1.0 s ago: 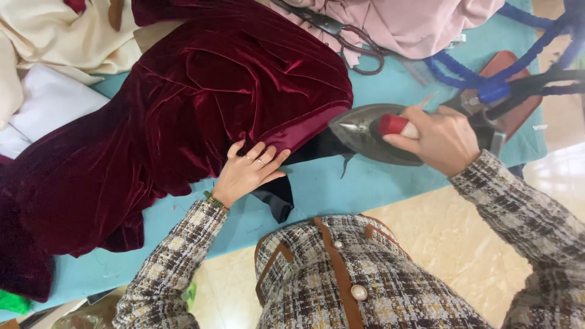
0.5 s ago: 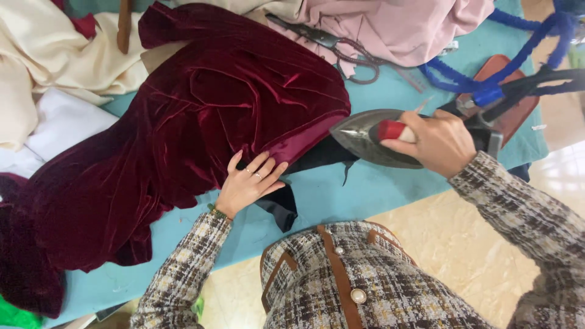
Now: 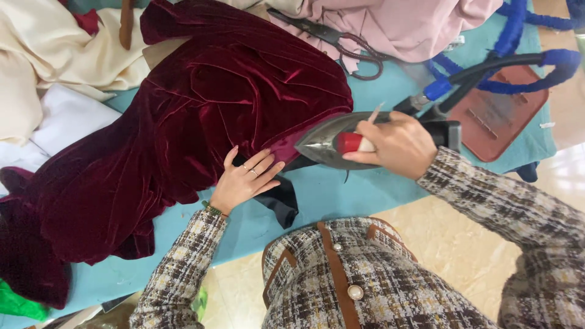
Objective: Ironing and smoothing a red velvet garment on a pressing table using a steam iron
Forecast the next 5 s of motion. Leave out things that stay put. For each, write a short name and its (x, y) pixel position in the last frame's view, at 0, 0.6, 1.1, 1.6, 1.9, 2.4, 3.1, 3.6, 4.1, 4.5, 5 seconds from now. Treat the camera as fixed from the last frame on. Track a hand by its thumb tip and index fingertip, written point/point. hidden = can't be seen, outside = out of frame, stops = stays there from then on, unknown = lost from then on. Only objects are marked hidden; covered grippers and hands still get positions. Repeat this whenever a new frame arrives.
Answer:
dark red velvet garment: (190, 128) (190, 128) (190, 128) (184, 130) (168, 143) (168, 126) (70, 239) (56, 240) (63, 219) (77, 228) (95, 216)
steam iron with red handle: (366, 142) (363, 139) (460, 129) (516, 129) (516, 129) (516, 129) (516, 129) hidden hidden hidden hidden
left hand: (281, 180)/(283, 163) (278, 178)/(282, 165) (273, 177)/(279, 164) (291, 147)/(281, 138) (307, 72)/(301, 79) outside/(146, 11) (118, 247)/(104, 196) (59, 214)/(68, 202) outside outside outside
right hand: (347, 157)/(366, 134) (339, 159)/(359, 136) (447, 117)/(464, 103) (413, 106)/(419, 79) (330, 112)/(332, 99) (306, 14)/(315, 19) (80, 219)/(95, 219) (51, 246)/(12, 220) outside (32, 201)/(58, 185) (102, 192)/(67, 169)

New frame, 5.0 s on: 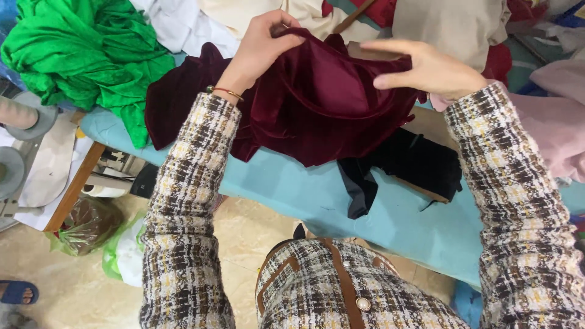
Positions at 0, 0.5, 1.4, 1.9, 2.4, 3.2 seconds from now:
dark red velvet garment: (292, 101) (300, 107) (310, 49) (304, 52) (315, 43) (324, 47)
left hand: (302, 38)/(300, 33) (302, 90)/(297, 88) unknown
right hand: (376, 76)/(363, 53) (401, 74)/(405, 66) outside outside outside outside

